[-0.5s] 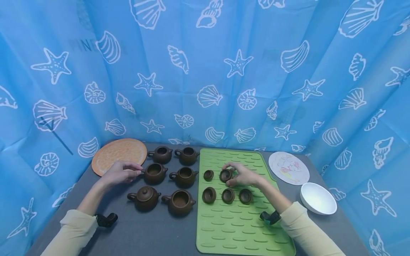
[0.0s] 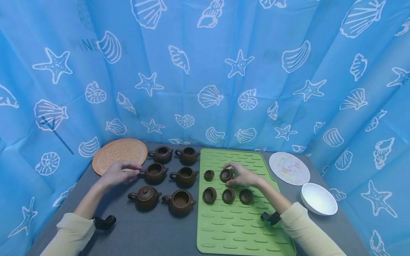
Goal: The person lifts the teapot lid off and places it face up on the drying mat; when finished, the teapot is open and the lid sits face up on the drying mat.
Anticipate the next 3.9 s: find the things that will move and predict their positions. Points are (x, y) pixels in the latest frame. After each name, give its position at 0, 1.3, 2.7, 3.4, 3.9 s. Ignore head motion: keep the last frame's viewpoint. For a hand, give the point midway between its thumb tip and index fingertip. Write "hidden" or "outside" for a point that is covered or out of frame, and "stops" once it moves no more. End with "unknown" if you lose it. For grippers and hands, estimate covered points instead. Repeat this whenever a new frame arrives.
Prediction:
brown clay teapot lid: (146, 193) (146, 193) (144, 194) (143, 194) (161, 186)
left hand: (144, 170) (138, 185) (138, 192) stops
right hand: (229, 176) (209, 168) (148, 192) (148, 192) (166, 186)

